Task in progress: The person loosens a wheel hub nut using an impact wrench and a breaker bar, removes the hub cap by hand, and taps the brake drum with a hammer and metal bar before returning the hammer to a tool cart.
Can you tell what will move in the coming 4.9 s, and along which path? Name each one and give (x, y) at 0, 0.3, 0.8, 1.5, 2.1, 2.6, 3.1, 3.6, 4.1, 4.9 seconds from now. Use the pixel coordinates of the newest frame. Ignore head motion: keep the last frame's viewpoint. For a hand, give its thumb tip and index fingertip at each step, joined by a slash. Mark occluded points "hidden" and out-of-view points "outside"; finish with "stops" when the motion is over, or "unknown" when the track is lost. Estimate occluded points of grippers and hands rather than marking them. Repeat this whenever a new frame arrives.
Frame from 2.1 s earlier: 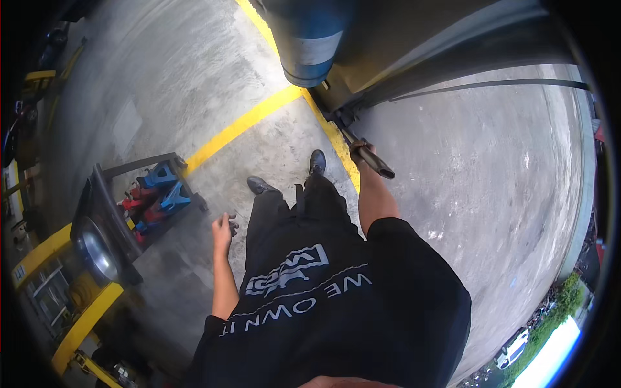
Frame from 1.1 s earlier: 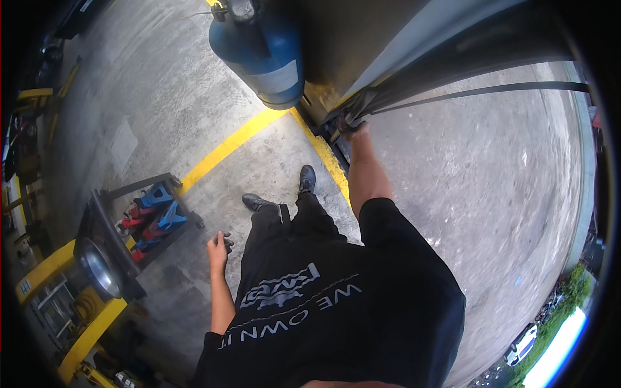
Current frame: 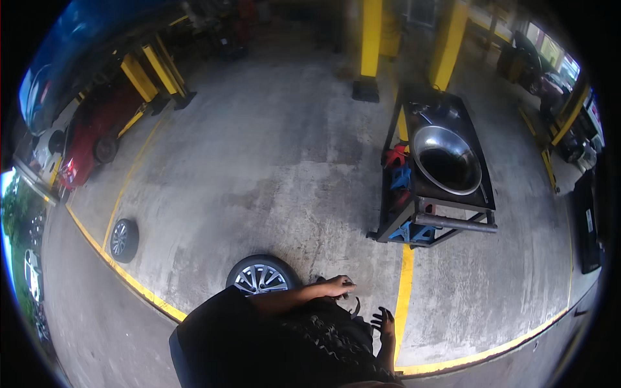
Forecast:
pneumatic impact wrench: (423, 109) (423, 109) (423, 109) (471, 146) (412, 95) (350, 59) (270, 135) (223, 170) (157, 196) (102, 179)
large metal impact socket: (346, 285) (331, 258) (326, 181) (313, 127) (307, 103) (298, 149) (313, 219) (276, 238) (175, 226) (93, 208)
orange air hose: hidden hidden hidden (417, 97) (387, 92) hidden hidden hidden hidden (132, 161)
left hand: (356, 286)/(350, 290) (337, 248)/(337, 253) (329, 172)/(331, 178) (314, 148)/(310, 151) (312, 100)/(311, 105) (299, 143)/(301, 148) (305, 218)/(311, 217) (269, 243)/(271, 239) (182, 278)/(186, 277) (90, 207)/(93, 206)
right hand: (384, 310)/(380, 308) (345, 232)/(343, 230) (421, 98)/(415, 94) (476, 131)/(475, 126) (429, 69)/(429, 73) (351, 65)/(350, 62) (278, 138)/(279, 135) (225, 172)/(227, 171) (156, 199)/(157, 195) (99, 184)/(98, 182)

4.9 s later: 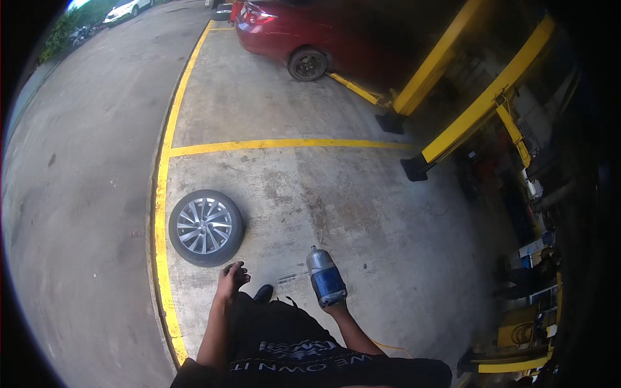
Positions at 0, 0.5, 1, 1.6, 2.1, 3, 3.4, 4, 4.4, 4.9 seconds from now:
pneumatic impact wrench: (326, 278) (374, 179) (405, 150) (372, 62) (340, 63) (401, 83) (423, 90) (454, 135) (467, 148) (486, 145)
large metal impact socket: (239, 275) (319, 162) (392, 194) (429, 207) hidden hidden (440, 129) (481, 138) (498, 145) (509, 151)
orange air hose: (390, 347) (402, 246) (422, 200) (388, 231) (370, 169) (371, 150) (427, 135) (436, 167) (452, 188) (464, 183)
left hand: (237, 264)/(243, 265) (325, 165)/(327, 170) (406, 199)/(397, 206) (445, 209)/(440, 216) (385, 149)/(385, 149) (369, 104)/(367, 104) (447, 130)/(441, 131) (489, 136)/(480, 142) (505, 143)/(499, 149) (515, 153)/(515, 152)
right hand: (315, 289)/(318, 286) (381, 179)/(372, 173) (412, 149)/(406, 151) (373, 71)/(375, 74) (344, 77)/(348, 78) (401, 83)/(402, 86) (427, 95)/(426, 101) (455, 136)/(457, 141) (467, 151)/(470, 158) (486, 151)/(489, 158)

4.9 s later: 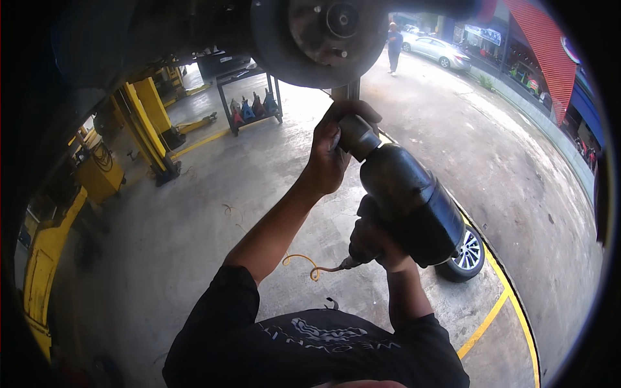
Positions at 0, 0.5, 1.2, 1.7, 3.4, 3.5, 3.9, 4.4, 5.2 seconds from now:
pneumatic impact wrench: (409, 206) (457, 77) (445, 55) (447, 54) (441, 50) (441, 50) (441, 46) (439, 48) (441, 52)
large metal impact socket: (357, 137) (369, 21) (346, 17) (360, 15) hidden hidden hidden hidden hidden
orange air hose: (310, 269) (315, 246) (310, 241) (303, 247) (328, 247) stops
left hand: (332, 116)/(365, 107) (382, 32)/(417, 34) (355, 23)/(400, 9) (347, 23)/(406, 11) (371, 14)/(425, 15) stops
right hand: (370, 226)/(357, 212) (422, 103)/(421, 109) (415, 91)/(411, 95) (414, 73)/(425, 94) (412, 74)/(420, 95) (412, 73)/(420, 94) (410, 78)/(426, 97) (409, 79)/(427, 95) (411, 82)/(430, 99)

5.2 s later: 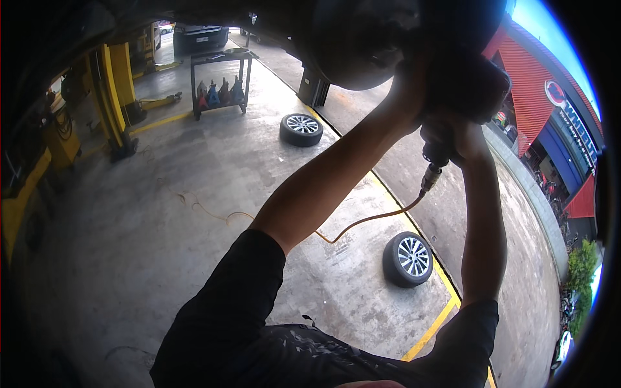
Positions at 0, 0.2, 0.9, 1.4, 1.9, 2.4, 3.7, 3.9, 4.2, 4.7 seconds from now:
orange air hose: (332, 242) (334, 239) (335, 235) (333, 233) (337, 232) (340, 230) (339, 228) (340, 227) (340, 224) (344, 224)

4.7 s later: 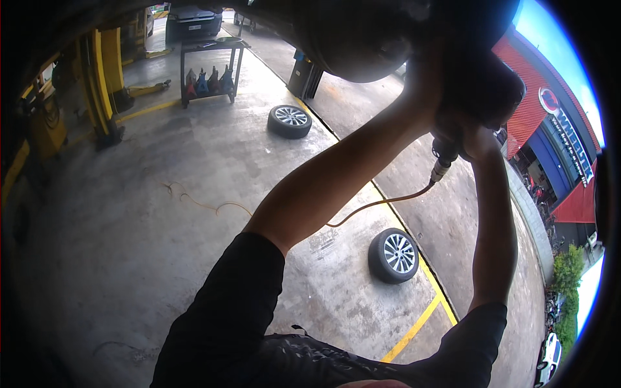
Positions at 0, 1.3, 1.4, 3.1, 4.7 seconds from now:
orange air hose: (336, 225) (342, 214) stops
right hand: (442, 111)/(453, 125) (439, 102)/(447, 120) (439, 104)/(446, 120) (437, 109)/(443, 116) (438, 107)/(449, 119)

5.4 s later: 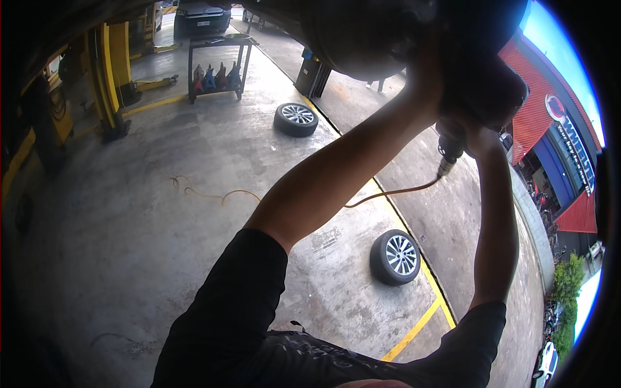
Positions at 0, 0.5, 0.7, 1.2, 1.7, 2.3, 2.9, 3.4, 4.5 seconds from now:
orange air hose: (350, 206) (353, 207) (353, 206) (364, 209) (355, 221) (358, 205) (357, 204) stops
right hand: (442, 110)/(445, 115) (444, 110)/(443, 112) (444, 109)/(445, 114) (447, 115)/(449, 118) (442, 91)/(434, 96) (447, 95)/(440, 100) (444, 97)/(436, 100) stops

